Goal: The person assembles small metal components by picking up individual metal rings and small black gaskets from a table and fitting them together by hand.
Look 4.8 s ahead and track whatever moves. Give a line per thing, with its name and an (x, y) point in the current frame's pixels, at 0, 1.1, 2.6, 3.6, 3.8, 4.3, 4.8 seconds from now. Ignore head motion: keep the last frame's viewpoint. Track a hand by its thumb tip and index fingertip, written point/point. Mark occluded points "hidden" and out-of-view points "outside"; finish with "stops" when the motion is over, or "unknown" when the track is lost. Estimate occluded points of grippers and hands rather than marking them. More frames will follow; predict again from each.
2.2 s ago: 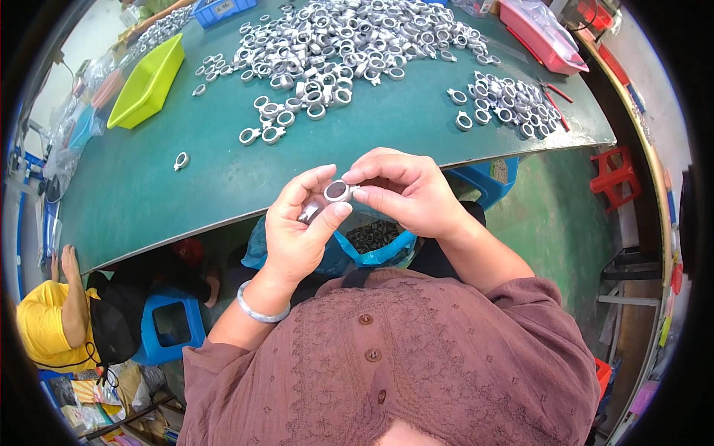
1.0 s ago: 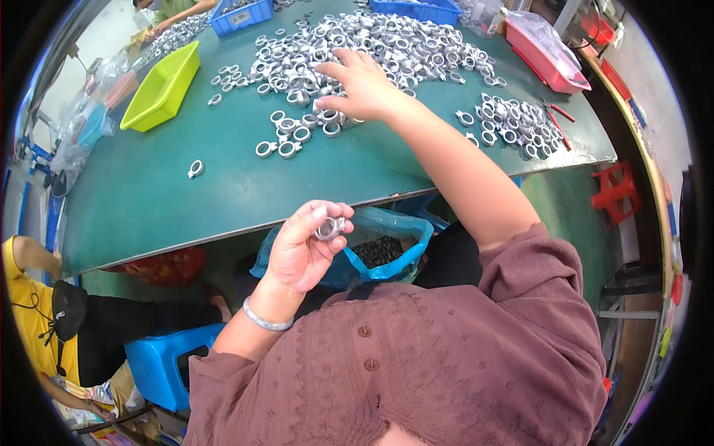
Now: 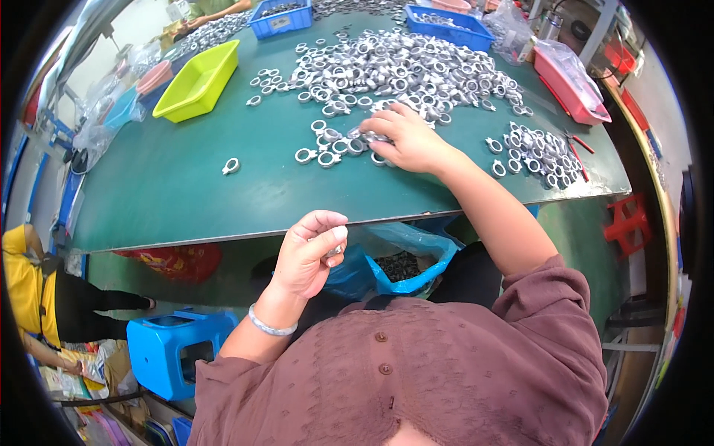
silver metal ring: (335, 249) (365, 243) hidden (359, 238) (360, 240) (361, 243) hidden
handful of silver metal rings: (377, 134) (404, 135) stops
silver metal ring: hidden (404, 170) hidden (389, 223) (388, 223) (388, 227) (412, 257)
left hand: (338, 229)/(340, 221) (359, 231)/(368, 216) (397, 236)/(395, 211) (392, 240)/(385, 213) (389, 241)/(383, 206) (392, 244)/(388, 216) (409, 266)/(413, 243)
right hand: (375, 145)/(365, 132) (412, 182)/(413, 179) (409, 217)/(399, 209) (408, 230)/(402, 216) (408, 228)/(403, 218) (410, 226)/(407, 210) (437, 180)/(433, 171)

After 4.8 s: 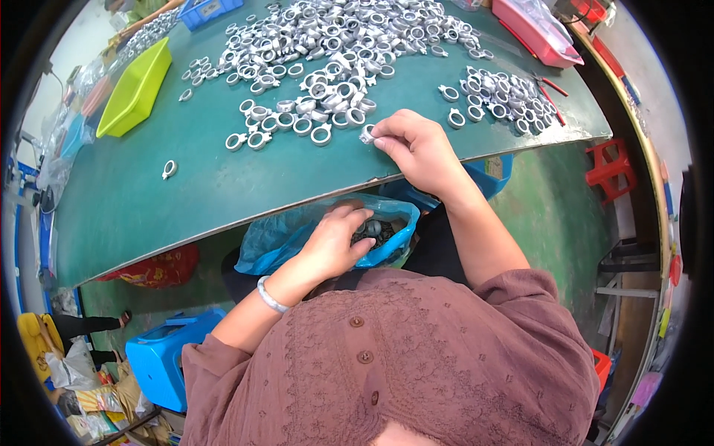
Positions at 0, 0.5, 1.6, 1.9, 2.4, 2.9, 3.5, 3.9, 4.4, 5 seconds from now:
silver metal ring: (368, 134) (342, 182) (341, 195) (339, 197) (335, 197) (322, 212) (312, 231) (321, 237) (297, 220) (300, 221)
silver metal ring: (320, 135) (320, 135) (320, 135) (320, 135) (320, 135) (320, 134) (321, 188) (328, 195) stops
left hand: (370, 238)/(371, 213) (348, 202)/(333, 159) (349, 214)/(335, 174) (340, 214)/(333, 178) (345, 215)/(314, 156) (307, 197)/(326, 182) (311, 192)/(327, 179) (325, 206)/(333, 181) (330, 211)/(323, 176) (328, 212)/(316, 171)
right hand: (383, 140)/(377, 131) (357, 192)/(348, 186) (359, 179)/(349, 187) (360, 188)/(349, 189) (360, 195)/(348, 171) (330, 147)/(328, 137) (348, 204)/(338, 194) (346, 206)/(346, 183) (346, 205)/(343, 183) (351, 198)/(345, 187)

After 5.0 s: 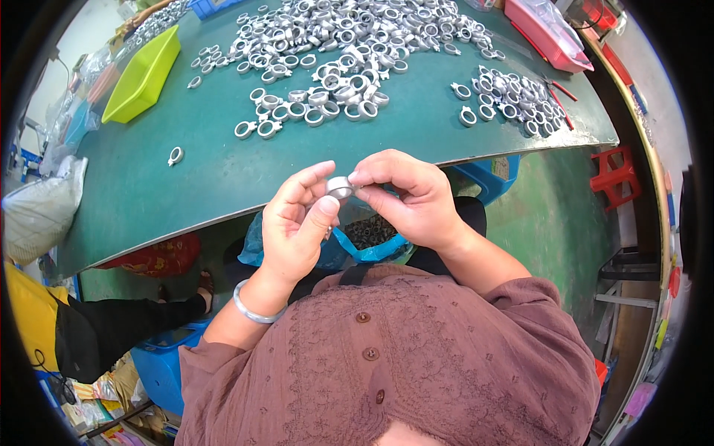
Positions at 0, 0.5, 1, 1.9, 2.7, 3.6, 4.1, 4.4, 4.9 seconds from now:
silver metal ring: (368, 108) (368, 108) (367, 108) (343, 189) (339, 195) (342, 196) (339, 201) (336, 205) (329, 212)
silver metal ring: hidden hidden hidden (382, 101) (382, 101) (382, 101) (382, 101) (377, 102) (359, 127)
left hand: (338, 203)/(328, 162) (349, 215)/(330, 164) (370, 237)/(377, 214) (345, 204)/(344, 166) (342, 208)/(328, 159) (356, 215)/(329, 150) (341, 205)/(349, 184) (339, 200)/(347, 187) (333, 178)/(337, 160)
right hand: (363, 190)/(358, 179) (377, 180)/(369, 176) (372, 122)/(371, 112) (358, 197)/(359, 174) (360, 199)/(354, 177) (367, 193)/(360, 182) (384, 114)/(384, 97) (376, 107)/(374, 91) (363, 132)/(365, 129)

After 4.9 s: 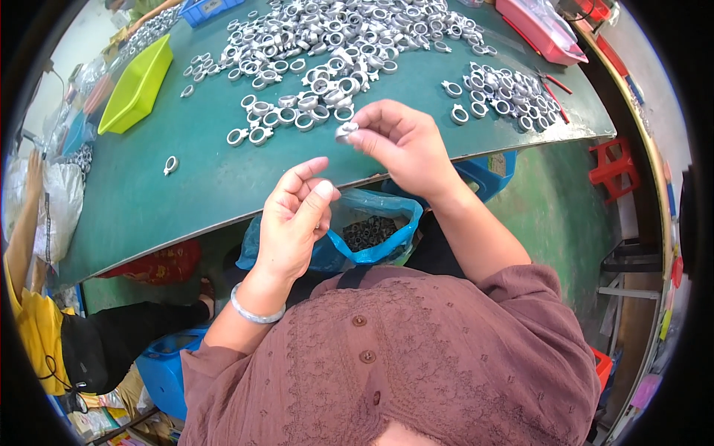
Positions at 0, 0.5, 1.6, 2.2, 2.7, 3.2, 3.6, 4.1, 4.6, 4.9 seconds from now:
silver metal ring: (321, 216) (315, 223) (301, 213) (300, 217) (307, 223) hidden hidden hidden hidden hidden
silver metal ring: (347, 132) (329, 183) (330, 191) (329, 194) (331, 202) (362, 215) hidden hidden hidden hidden
silver metal ring: hidden (379, 135) (379, 135) (379, 135) (379, 135) (380, 135) (378, 133) (334, 192) (331, 199) (334, 202)
left hand: (324, 182)/(328, 165) (315, 181)/(330, 165) (334, 202)/(320, 189) (337, 211)/(303, 165) (343, 212)/(325, 173) (364, 226)/(363, 202) (366, 231)/(366, 205) (345, 205)/(337, 171) (344, 209)/(337, 174) (351, 215)/(339, 172)
right hand: (353, 136)/(354, 132) (344, 189)/(344, 176) (348, 189)/(336, 174) (354, 190)/(339, 178) (357, 199)/(346, 183) (399, 147)/(392, 132) (396, 142)/(389, 129) (347, 191)/(341, 191) stops

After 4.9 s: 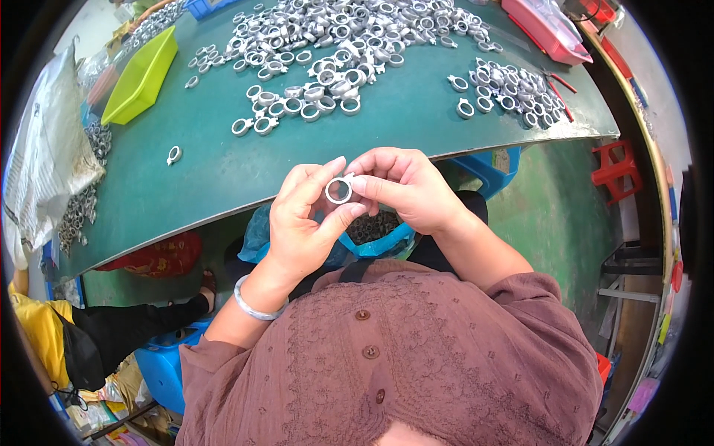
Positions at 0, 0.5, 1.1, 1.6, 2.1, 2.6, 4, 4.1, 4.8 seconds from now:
silver metal ring: (339, 191) (343, 189) (340, 183) (333, 180) (334, 178) (334, 178) (356, 217) hidden hidden
silver metal ring: (350, 106) (350, 106) (350, 106) (350, 106) (350, 106) (350, 106) (349, 105) (350, 104) (334, 177)
left hand: (355, 206)/(344, 162) (341, 197)/(334, 162) (337, 193)/(335, 159) (313, 176)/(344, 169) (310, 174)/(344, 171) (312, 173)/(345, 168) (356, 224)/(354, 204) (356, 223)/(353, 200) (324, 182)/(342, 168)
right hand: (355, 179)/(348, 180) (360, 186)/(350, 177) (365, 186)/(352, 169) (369, 173)/(356, 162) (366, 177)/(351, 169) (365, 181)/(351, 174) (361, 115)/(359, 99) (355, 114)/(354, 100) (355, 192)/(349, 181)

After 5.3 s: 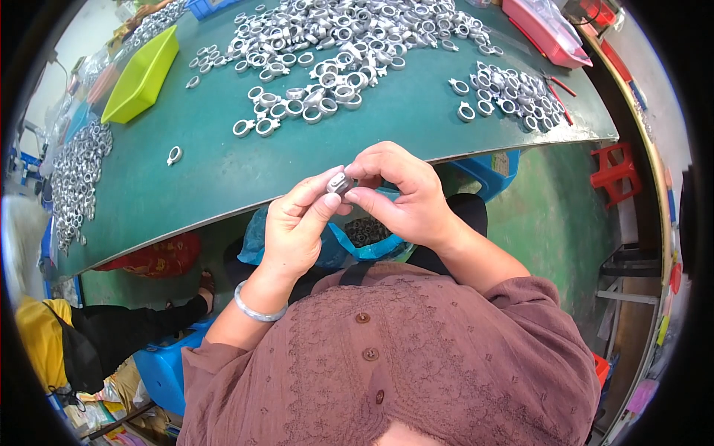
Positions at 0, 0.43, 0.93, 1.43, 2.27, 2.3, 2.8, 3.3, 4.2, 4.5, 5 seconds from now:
silver metal ring: (339, 184) (341, 185) (341, 182) (343, 185) (351, 182) (351, 182) (350, 184) (354, 185) (353, 166) (359, 164) (438, 102)
right hand: (356, 193)/(357, 174) (357, 189)/(356, 174) (355, 186)/(354, 174) (356, 181)/(357, 179) (368, 182)/(365, 177) (368, 183)/(365, 176) (368, 192)/(365, 178) (373, 176)/(363, 171) (372, 165)/(364, 156) (374, 165)/(366, 147) (446, 103)/(443, 92)

